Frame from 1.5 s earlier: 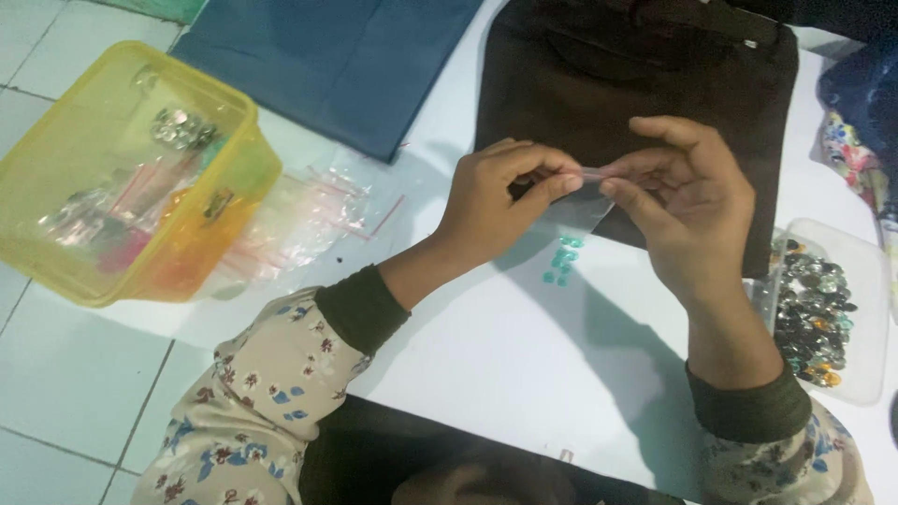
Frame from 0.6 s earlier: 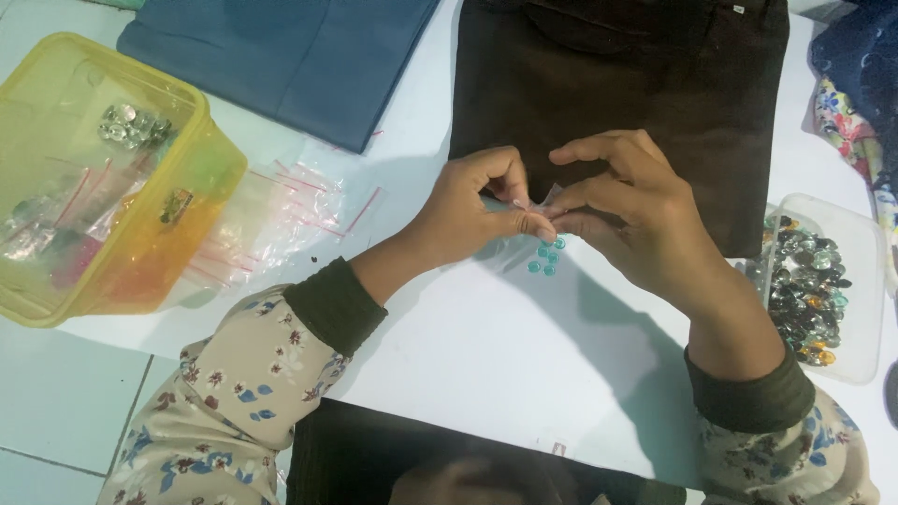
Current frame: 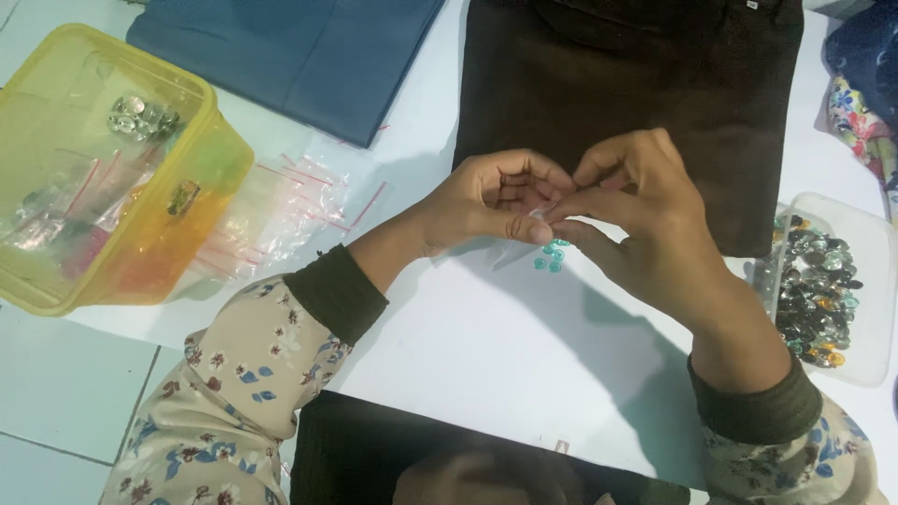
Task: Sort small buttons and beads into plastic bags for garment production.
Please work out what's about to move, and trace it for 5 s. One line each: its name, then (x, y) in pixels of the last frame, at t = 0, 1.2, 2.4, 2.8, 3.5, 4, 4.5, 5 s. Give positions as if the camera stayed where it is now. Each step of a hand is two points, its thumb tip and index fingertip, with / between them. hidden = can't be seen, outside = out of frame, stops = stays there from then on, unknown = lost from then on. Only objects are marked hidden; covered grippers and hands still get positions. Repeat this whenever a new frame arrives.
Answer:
small clear zip bag: (523, 236) (512, 204) (521, 222) (496, 189) (530, 226) (516, 207) (527, 234) (520, 218)
teal bead: (558, 255) (558, 255) (558, 255) (558, 255) (558, 255) (555, 256) (565, 224) hidden
left hand: (550, 236)/(570, 191) (527, 217)/(547, 159) (533, 240)/(548, 167) (513, 194)/(516, 126) (547, 250)/(561, 171) (534, 219)/(539, 149) (544, 252)/(561, 177) (536, 224)/(547, 158)
right hand: (544, 223)/(549, 209) (574, 203)/(586, 187) (562, 220)/(571, 209) (555, 275)/(548, 266) (570, 213)/(576, 193) (569, 264)/(563, 252) (560, 238)/(566, 212) (552, 250)/(547, 239)

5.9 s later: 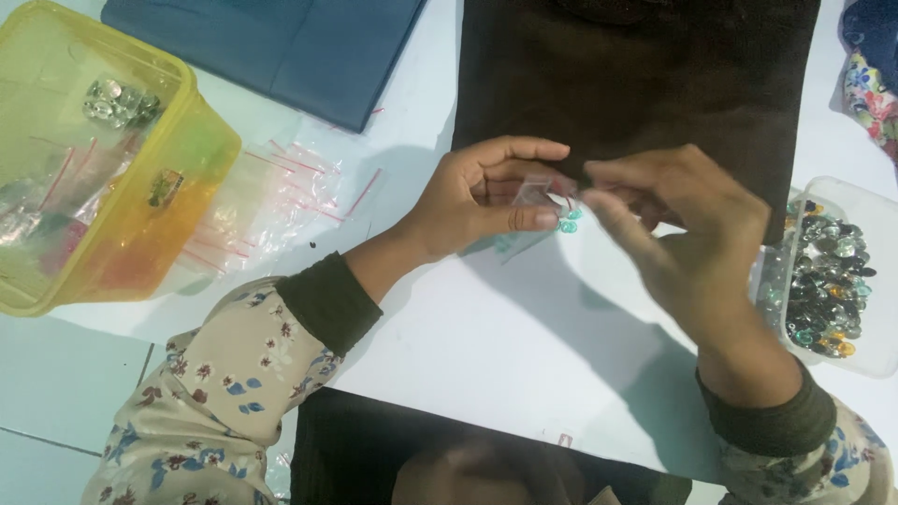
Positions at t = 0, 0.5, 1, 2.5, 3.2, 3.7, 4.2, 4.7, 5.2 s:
small clear zip bag: (529, 217) (519, 197) (531, 210) (525, 201) (522, 198) (524, 197) (522, 193) (535, 223) (538, 202)
teal bead: hidden (556, 226) (590, 177) hidden hidden hidden hidden hidden hidden
teal bead: (574, 215) (574, 215) (574, 215) (574, 215) (598, 180) hidden hidden hidden hidden
left hand: (552, 224)/(565, 155) (537, 196)/(542, 125) (550, 218)/(558, 146) (542, 206)/(548, 129) (542, 204)/(544, 127) (538, 195)/(547, 126) (532, 189)/(542, 124) (548, 227)/(568, 151) (549, 201)/(560, 168)
right hand: (581, 199)/(596, 173) (556, 228)/(546, 219) (593, 184)/(600, 174) (598, 194)/(598, 182) (596, 180)/(597, 169) (577, 196)/(574, 187) (564, 222)/(559, 212) (566, 213)/(569, 176) (561, 208)/(571, 194)

